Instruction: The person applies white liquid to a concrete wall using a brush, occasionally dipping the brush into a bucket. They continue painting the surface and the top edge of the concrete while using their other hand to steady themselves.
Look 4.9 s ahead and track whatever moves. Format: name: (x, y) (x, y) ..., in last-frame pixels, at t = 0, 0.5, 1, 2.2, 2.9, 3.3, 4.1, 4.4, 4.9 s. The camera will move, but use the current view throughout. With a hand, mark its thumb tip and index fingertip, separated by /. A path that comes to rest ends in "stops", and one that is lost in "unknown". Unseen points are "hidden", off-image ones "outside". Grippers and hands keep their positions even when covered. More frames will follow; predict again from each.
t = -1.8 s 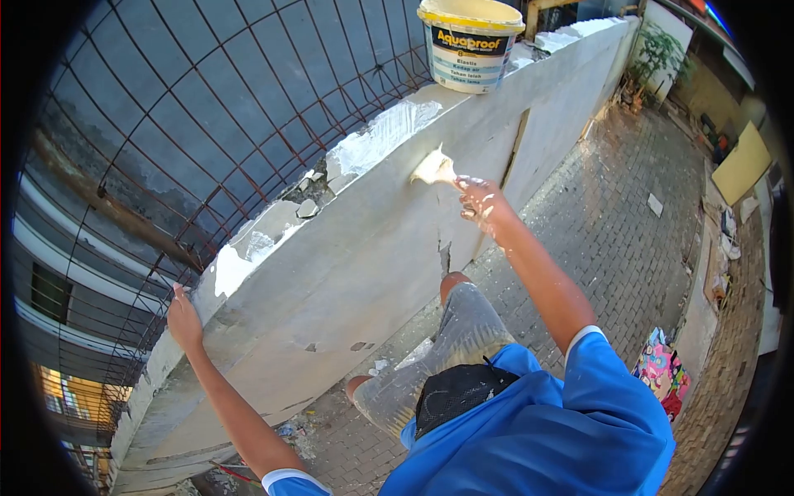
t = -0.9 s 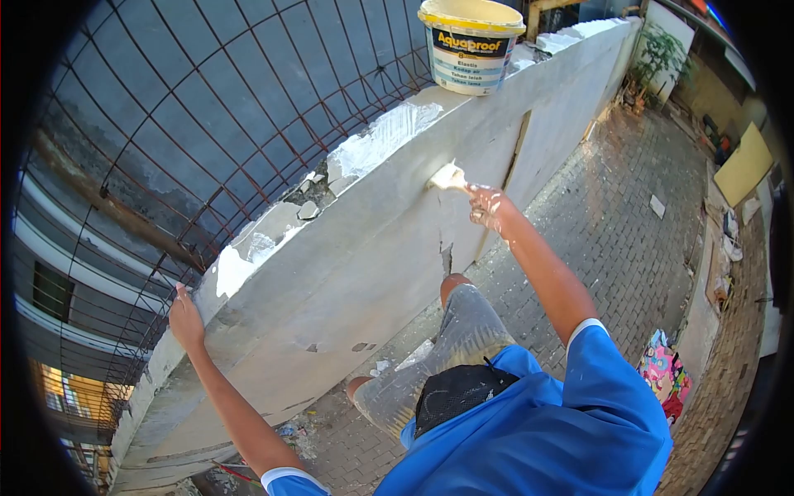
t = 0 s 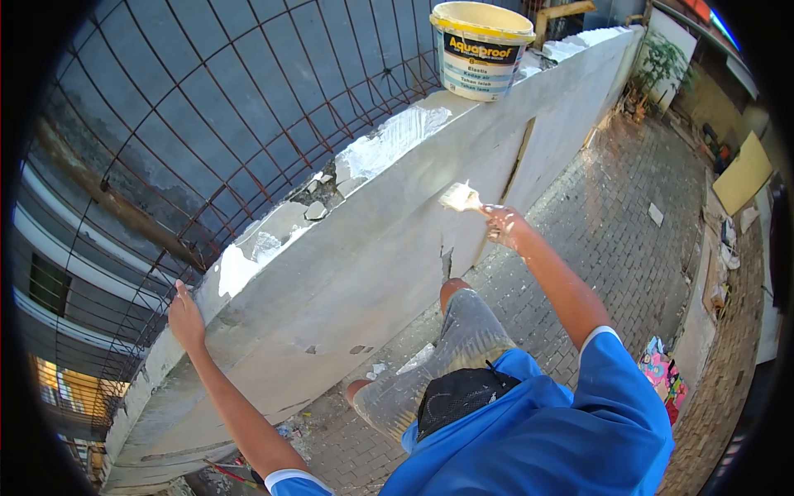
paint-covered flat brush: (468, 200) (455, 207) (452, 217) (411, 308) (405, 320) (403, 321) (400, 316) (274, 285) (235, 266)
right hand: (485, 204)/(487, 209) (473, 215)/(472, 220) (461, 218)/(458, 220) (435, 320)/(430, 322) (430, 333)/(426, 330) (431, 328)/(428, 327) (429, 329)/(426, 322) (310, 295)/(294, 277) (263, 267)/(248, 254)

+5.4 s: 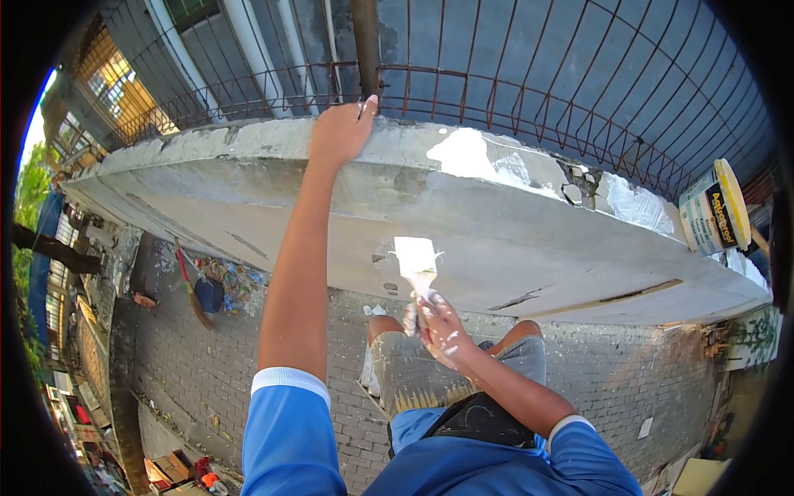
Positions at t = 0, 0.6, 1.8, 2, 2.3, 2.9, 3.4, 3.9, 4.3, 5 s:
paint-covered flat brush: (419, 273) (378, 235) (371, 253) (367, 228) (366, 235) (380, 221) (393, 217) (397, 235) (400, 223) (407, 225)
right hand: (419, 303)/(416, 296) (370, 263)/(370, 256) (368, 267)/(361, 265) (364, 245)/(357, 244) (360, 242)/(355, 242) (382, 238)/(381, 241) (392, 245)/(387, 247) (396, 262)/(390, 261) (398, 254)/(393, 248) (408, 236)/(405, 234)

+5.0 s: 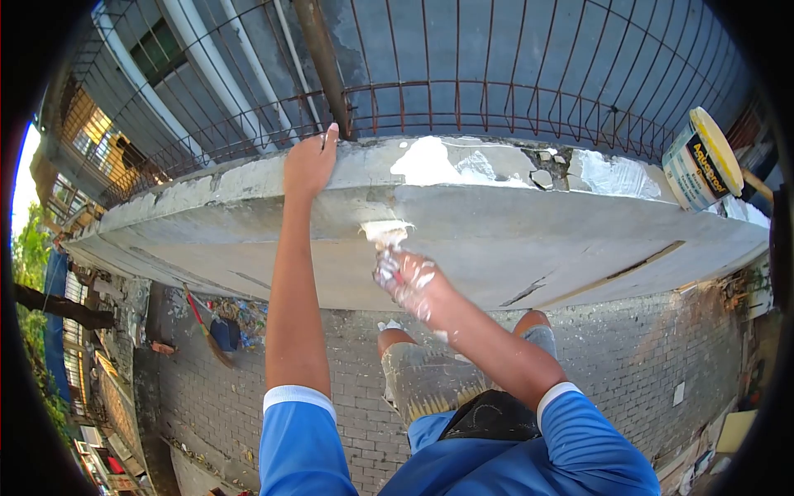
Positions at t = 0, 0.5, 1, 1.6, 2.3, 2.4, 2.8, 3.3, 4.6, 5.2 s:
paint-covered flat brush: (387, 239) (399, 243) (385, 262) (387, 270) (398, 221) (410, 244) (444, 260) (449, 248) (456, 266) (479, 242)
right hand: (389, 250)/(387, 248) (401, 261)/(399, 257) (400, 285)/(391, 292) (391, 288)/(386, 300) (400, 245)/(397, 272) (412, 267)/(409, 293) (446, 280)/(443, 296) (450, 269)/(445, 289) (459, 277)/(453, 292) (478, 255)/(476, 272)

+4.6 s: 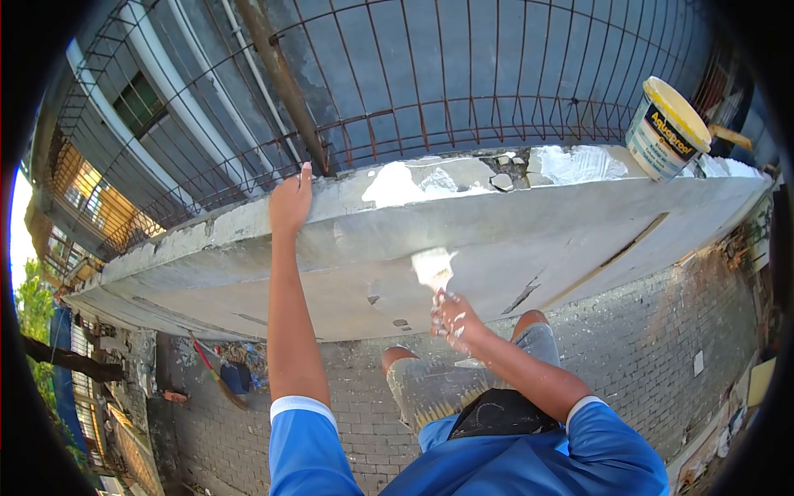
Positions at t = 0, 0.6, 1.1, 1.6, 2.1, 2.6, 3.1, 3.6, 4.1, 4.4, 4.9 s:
paint-covered flat brush: (437, 277) (452, 250) (457, 279) (454, 272) (431, 226) (463, 276) (477, 236) (458, 302) (344, 255) (358, 284) (364, 280)
right hand: (441, 286)/(438, 300) (453, 262)/(453, 278) (459, 293)/(458, 306) (457, 289)/(455, 303) (440, 249)/(441, 270) (474, 294)/(469, 307) (486, 263)/(481, 281) (466, 323)/(463, 330) (341, 273)/(344, 279) (353, 302)/(354, 307) (357, 302)/(357, 308)

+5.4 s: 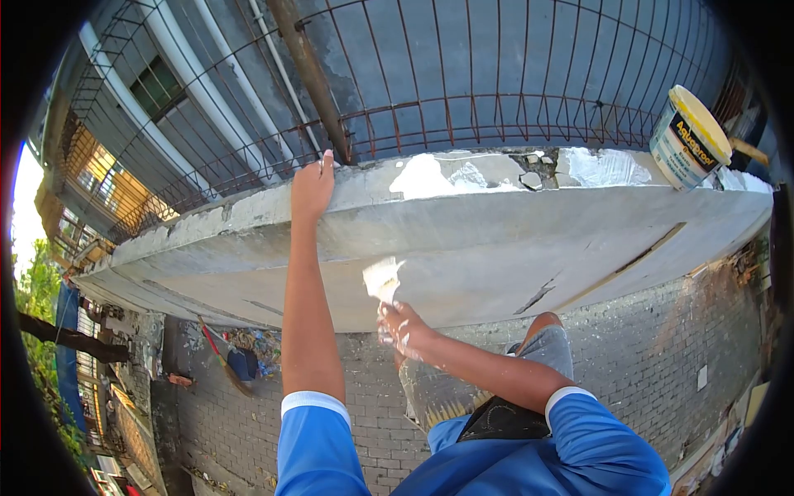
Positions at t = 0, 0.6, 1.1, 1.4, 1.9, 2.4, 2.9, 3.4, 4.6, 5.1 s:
paint-covered flat brush: (385, 286) (397, 260) (387, 275) (395, 279) (448, 264) (497, 285) (521, 307) (503, 322) (619, 230) (490, 325)
right hand: (378, 302)/(379, 308) (391, 275)/(391, 282) (386, 293)/(385, 297) (396, 301)/(395, 305) (445, 293)/(446, 303) (507, 315)/(503, 312) (527, 328)/(525, 329) (509, 332)/(510, 338) (623, 246)/(610, 258) (491, 337)/(494, 344)

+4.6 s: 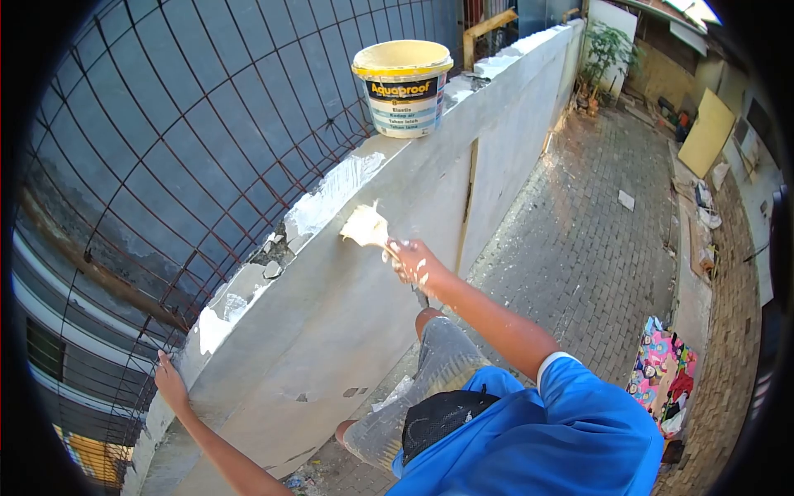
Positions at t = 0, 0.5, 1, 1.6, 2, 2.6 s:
paint-covered flat brush: (375, 233) (376, 367) (366, 372) (369, 370) (369, 370) (379, 374)
right hand: (389, 241)/(387, 260) (384, 374)/(393, 377) (378, 379)/(388, 377) stops

